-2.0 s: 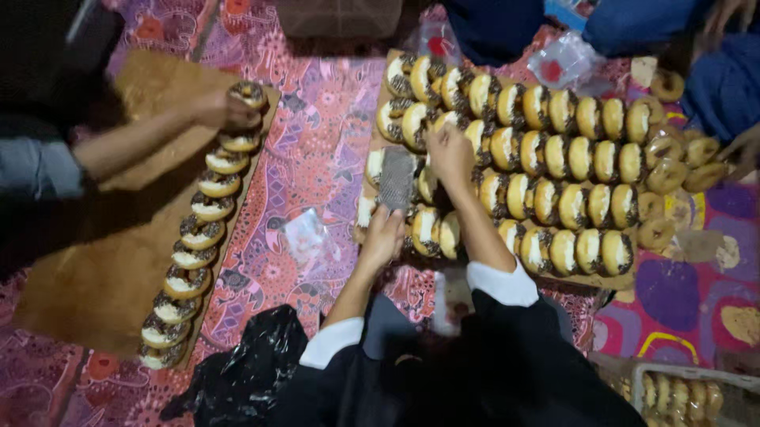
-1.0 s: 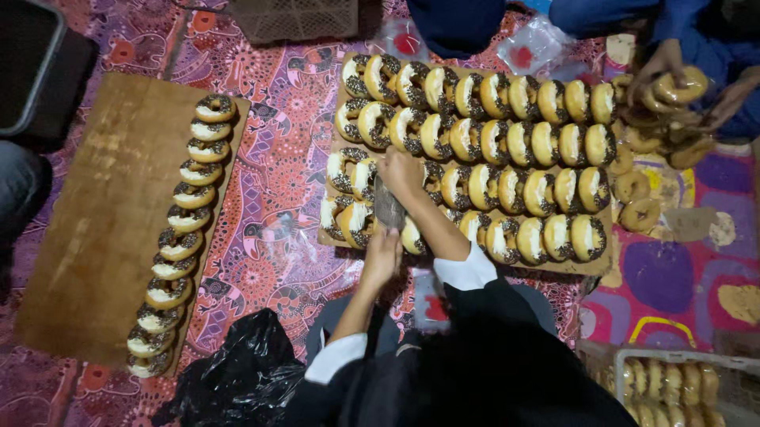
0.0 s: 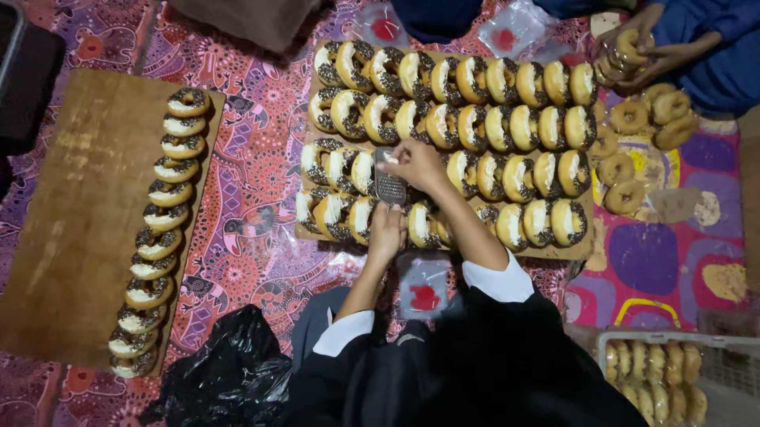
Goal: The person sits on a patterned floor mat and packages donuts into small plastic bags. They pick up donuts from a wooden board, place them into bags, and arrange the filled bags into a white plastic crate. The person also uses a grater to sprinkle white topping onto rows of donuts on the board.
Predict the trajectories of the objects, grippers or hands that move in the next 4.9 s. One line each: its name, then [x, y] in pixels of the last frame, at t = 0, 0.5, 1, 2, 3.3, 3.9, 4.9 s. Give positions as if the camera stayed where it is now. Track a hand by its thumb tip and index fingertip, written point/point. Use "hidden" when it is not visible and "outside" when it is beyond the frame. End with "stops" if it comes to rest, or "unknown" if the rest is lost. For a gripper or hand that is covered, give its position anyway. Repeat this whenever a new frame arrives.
metal hand grater: [389, 178] [384, 188] [399, 181] [398, 180] [438, 192] [431, 186] outside
small piece of white cheese: [393, 159] [412, 164] [404, 170] [403, 186] [442, 169] [438, 168] hidden
left hand: [397, 206]/[399, 209] [392, 226]/[395, 228] [409, 213]/[410, 216] [411, 211]/[413, 214] [444, 217]/[445, 210] [437, 215]/[438, 213] outside
right hand: [386, 163]/[397, 158] [415, 165]/[416, 159] [405, 178]/[404, 163] [409, 182]/[400, 174] [436, 172]/[436, 171] [433, 171]/[437, 171] [225, 361]/[205, 359]

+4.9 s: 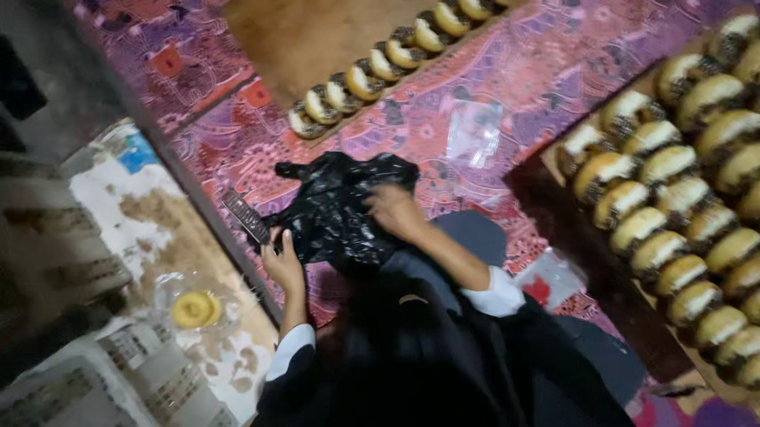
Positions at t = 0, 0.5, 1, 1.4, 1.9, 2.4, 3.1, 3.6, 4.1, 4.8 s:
metal hand grater: [247, 217] [268, 203] [280, 217] [277, 210] [237, 226] [276, 230] [329, 206] [378, 183] [484, 155] [753, 380]
black plastic bag: [338, 208] [317, 210] [368, 207] [377, 215] [362, 216] [347, 215] [368, 245] stops
large block of pale cheese: hidden hidden hidden [352, 209] [343, 217] [335, 224] [635, 180] outside outside outside
left hand: [292, 232]/[284, 232] [306, 230]/[301, 235] [327, 235]/[315, 248] [316, 230]/[319, 225] [295, 255]/[292, 246] [306, 257]/[302, 251] [333, 216]/[329, 221] [431, 200]/[423, 211] [481, 194]/[478, 197] [719, 401]/[715, 403]
right hand: [384, 211]/[378, 196] [391, 196]/[385, 181] [423, 230]/[424, 214] [374, 201]/[368, 187] [341, 218]/[343, 205] [339, 220]/[339, 214] [654, 169]/[642, 148] outside outside outside

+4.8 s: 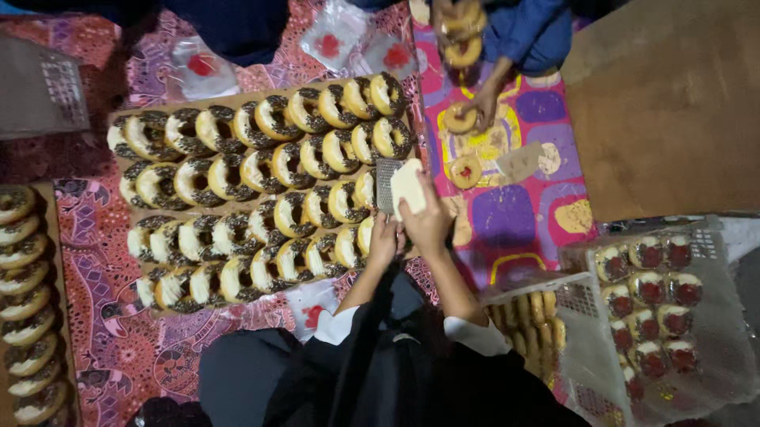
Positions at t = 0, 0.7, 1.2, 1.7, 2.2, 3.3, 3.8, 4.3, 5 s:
metal hand grater: [388, 187] [361, 243] [364, 221] [344, 241] [323, 251] [266, 231] [267, 280] [394, 146] [363, 168]
large block of pale cheese: [408, 189] [451, 177] [374, 195] [345, 206] [309, 201] [271, 224] [352, 207] [415, 138] [372, 139]
left hand: [395, 219]/[396, 221] [372, 277]/[376, 281] [380, 256]/[381, 253] [359, 270]/[362, 272] [333, 280]/[334, 275] [285, 263]/[287, 257] [292, 316]/[292, 316] [407, 180]/[407, 176] [378, 199]/[380, 202]
right hand: [405, 196]/[422, 167] [458, 191]/[458, 180] [369, 206]/[385, 183] [342, 220]/[357, 197] [307, 217]/[321, 192] [269, 236]/[281, 212] [359, 214]/[357, 203] [413, 149]/[436, 127] [372, 146]/[386, 125]

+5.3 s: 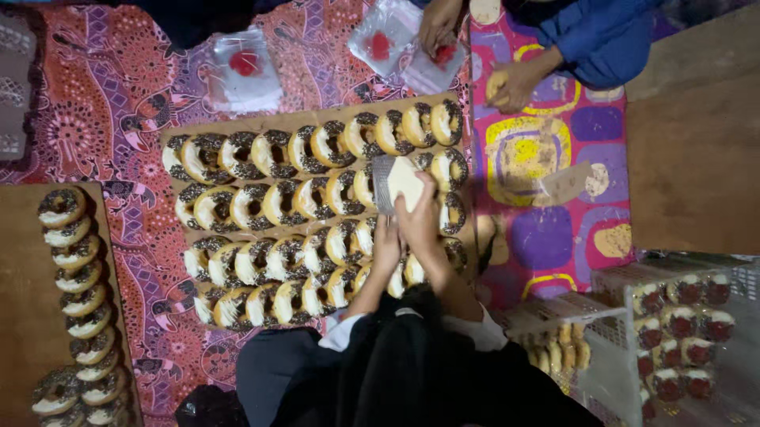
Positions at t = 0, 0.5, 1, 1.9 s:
metal hand grater: [384, 186] [366, 198] [340, 217] [320, 243]
large block of pale cheese: [406, 184] [378, 187] [345, 193] [283, 204]
left hand: [397, 225]/[402, 224] [380, 238]/[381, 232] [356, 249]/[359, 247] [323, 272]/[328, 261]
right hand: [406, 194]/[423, 173] [378, 195]/[391, 173] [344, 201]/[357, 177] [280, 211]/[291, 185]

